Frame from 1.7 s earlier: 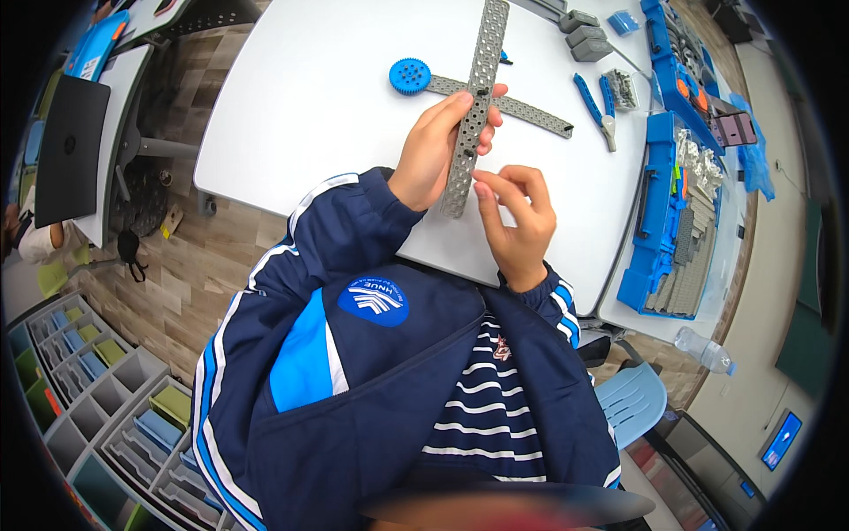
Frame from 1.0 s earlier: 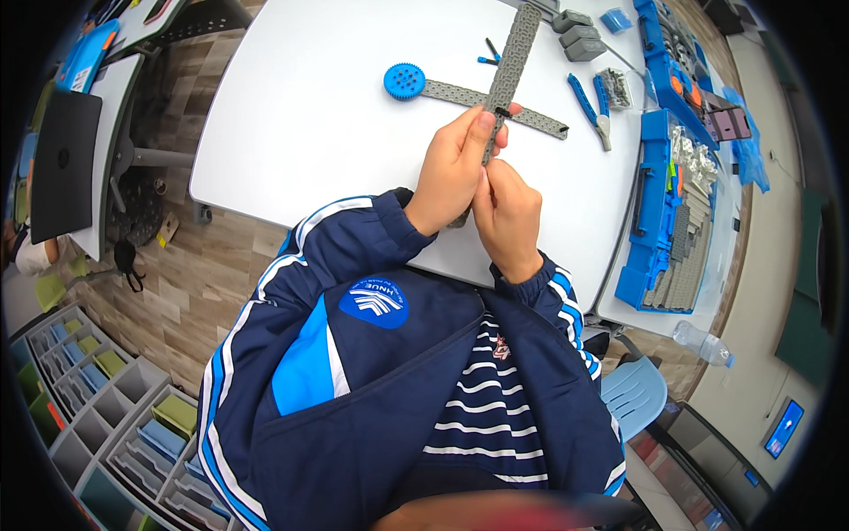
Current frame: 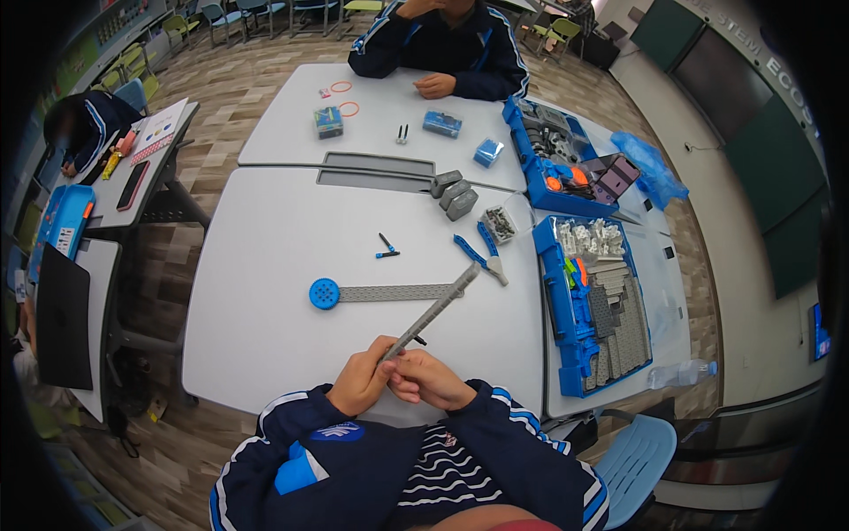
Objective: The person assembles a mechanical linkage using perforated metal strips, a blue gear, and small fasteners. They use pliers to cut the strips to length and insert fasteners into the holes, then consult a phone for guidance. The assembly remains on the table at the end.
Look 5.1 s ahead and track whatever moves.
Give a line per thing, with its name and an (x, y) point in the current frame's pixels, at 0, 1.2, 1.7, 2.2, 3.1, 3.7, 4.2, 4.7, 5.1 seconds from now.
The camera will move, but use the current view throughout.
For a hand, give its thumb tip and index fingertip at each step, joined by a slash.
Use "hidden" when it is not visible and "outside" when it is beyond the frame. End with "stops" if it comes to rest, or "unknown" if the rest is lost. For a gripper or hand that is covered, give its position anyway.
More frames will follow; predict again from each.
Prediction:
gray perforated strip: (427, 319) (436, 288) (448, 282) (453, 311) (418, 304) (392, 290) (394, 291) (396, 291) (397, 298)
black connector pin: (421, 340) (428, 313) (439, 312) hidden hidden hidden hidden hidden hidden
left hand: (393, 361)/(399, 351) (398, 336)/(411, 334) (409, 335)/(425, 331) (405, 346)/(413, 336) (337, 300)/(346, 292) (315, 289)/(327, 283) stops
right hand: (390, 357)/(397, 384) (399, 354)/(403, 359) (408, 354)/(410, 363) (422, 349)/(419, 348) (465, 304)/(453, 292) (478, 298)/(472, 290) (472, 297)/(475, 283) (452, 312)/(444, 284) (462, 315)/(459, 283)

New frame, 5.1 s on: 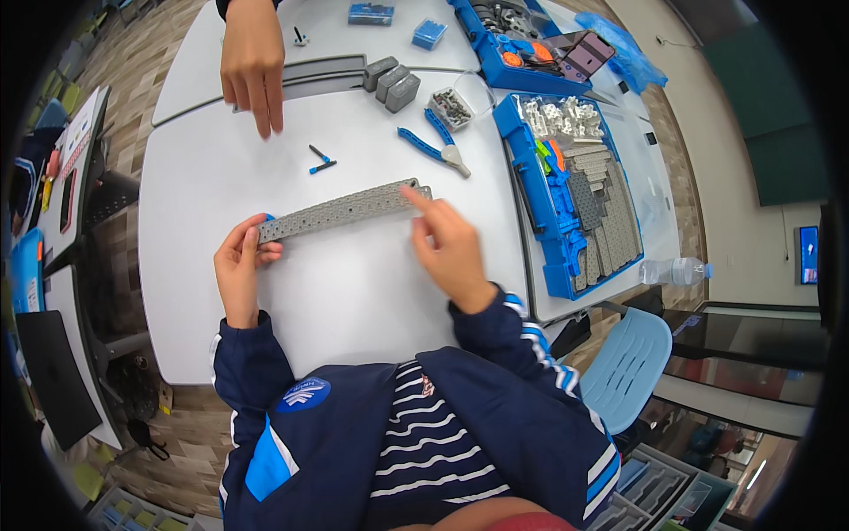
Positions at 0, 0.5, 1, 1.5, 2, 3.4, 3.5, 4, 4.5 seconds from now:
right hand: (420, 220)/(409, 184) (582, 84)/(580, 62) (585, 79)/(585, 59) (587, 80)/(586, 58) (586, 75)/(586, 53) stops

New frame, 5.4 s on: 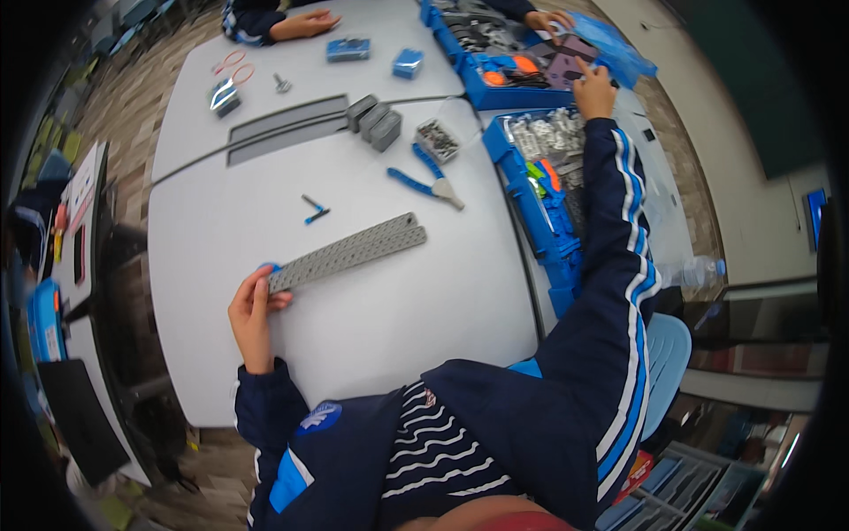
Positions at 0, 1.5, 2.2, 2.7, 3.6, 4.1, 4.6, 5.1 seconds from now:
gray perforated strip: (349, 258) (313, 329) (311, 325) (312, 323) (291, 319) (309, 313) stops
blue-handled pliers: (432, 182) (424, 167) (360, 281) (359, 282) (450, 239) (422, 260) (412, 266) (396, 275)
black connector pin: hidden (336, 327) (336, 324) (336, 326) (417, 281) (388, 288) (380, 293) (365, 298)
black connector pin: hidden (291, 306) (290, 310) (295, 310) (261, 315) (283, 319) stops
left hand: (263, 278)/(273, 266) (281, 314)/(321, 311) (289, 312)/(316, 311) (295, 312)/(320, 312) (268, 308)/(286, 307) (292, 309)/(308, 297) stops
right hand: (581, 79)/(578, 57) (425, 175)/(440, 151) (364, 305)/(361, 236) (361, 294)/(359, 241) (470, 224)/(461, 195) (421, 260)/(435, 227) (408, 270)/(421, 236) (390, 282)/(403, 245)

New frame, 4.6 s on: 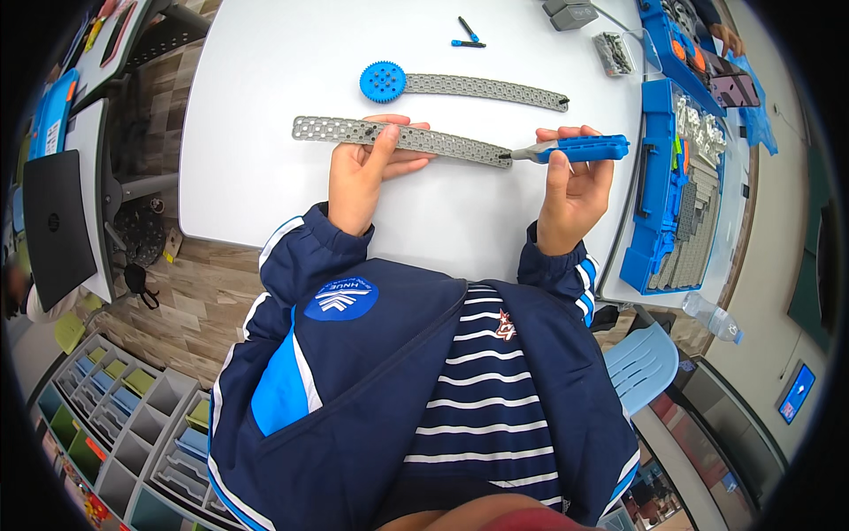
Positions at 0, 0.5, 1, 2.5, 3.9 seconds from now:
blue-handled pliers: (568, 150) (555, 148) (545, 150) (604, 155) (615, 140)
black connector pin: (505, 157) (491, 153) (479, 149) (473, 150) (465, 160)
right hand: (552, 151)/(582, 128) (531, 152)/(566, 124) (518, 154)/(556, 124) (596, 157)/(629, 129) (719, 90)/(737, 91)

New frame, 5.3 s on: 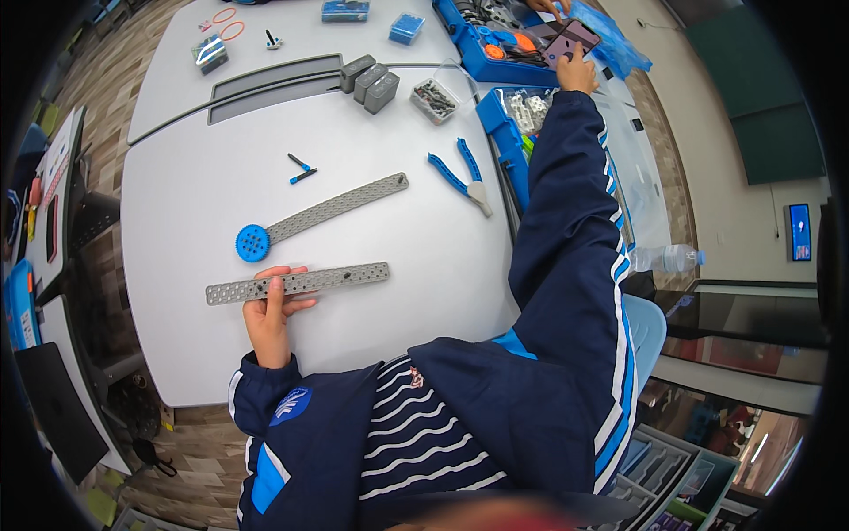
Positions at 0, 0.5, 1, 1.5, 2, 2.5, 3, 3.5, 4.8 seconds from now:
gray perforated strip: (299, 283) (298, 284) (298, 283) (299, 281) (303, 274) (302, 278) (300, 277) (305, 280) (282, 304)
blue-handled pliers: (467, 181) (467, 181) (467, 181) (467, 181) (447, 167) (428, 155) (407, 186) (311, 271) (577, 253)
black connector pin: (348, 276) (346, 277) (347, 277) (349, 274) (359, 262) (355, 267) (354, 264) hidden (349, 328)
black connector pin: (259, 288) (259, 288) (259, 288) (268, 284) (277, 279) (279, 282) (280, 280) (264, 300) hidden
left hand: (274, 278)/(288, 268) (275, 278)/(288, 268) (275, 278)/(288, 268) (278, 277)/(289, 266) (301, 280)/(300, 256) (304, 281)/(303, 260) (306, 280)/(304, 260) (312, 285)/(305, 263) (265, 290)/(278, 281)
right hand: (564, 56)/(579, 42) (568, 57)/(582, 44) (573, 58)/(588, 46) (580, 53)/(595, 46) (399, 211)/(402, 197) (444, 184)/(451, 152) (403, 206)/(415, 162) (311, 299)/(302, 237) (571, 378)/(598, 198)

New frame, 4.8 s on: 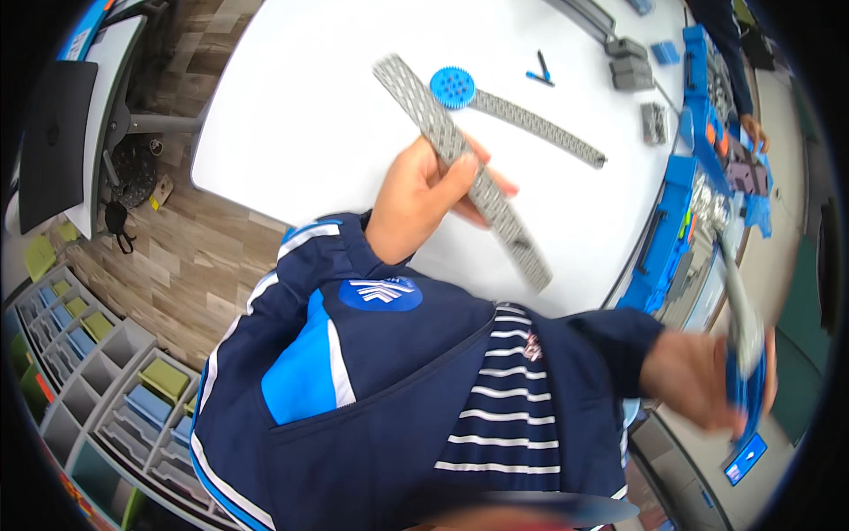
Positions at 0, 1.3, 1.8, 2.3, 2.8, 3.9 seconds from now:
gray perforated strip: (464, 170) (460, 147) (460, 147) (465, 149) (468, 152) (492, 142)
blue-handled pliers: (743, 339) (608, 230) (598, 225) (597, 219) (569, 223) (636, 216)
black connector pin: (521, 246) (532, 210) (531, 213) (535, 219) hidden (554, 188)
black connector pin: hidden (520, 194) (511, 187) (506, 183) (502, 186) (515, 154)
left hand: (465, 143)/(474, 145) (464, 133)/(478, 123) (467, 135)/(478, 129) (472, 141)/(486, 135) (479, 149)/(488, 140) (489, 127)/(496, 119)
right hand: (750, 403)/(781, 327) (597, 239)/(653, 204) (578, 237)/(641, 194) (573, 230)/(635, 190) (539, 232)/(591, 190) (634, 194)/(659, 194)

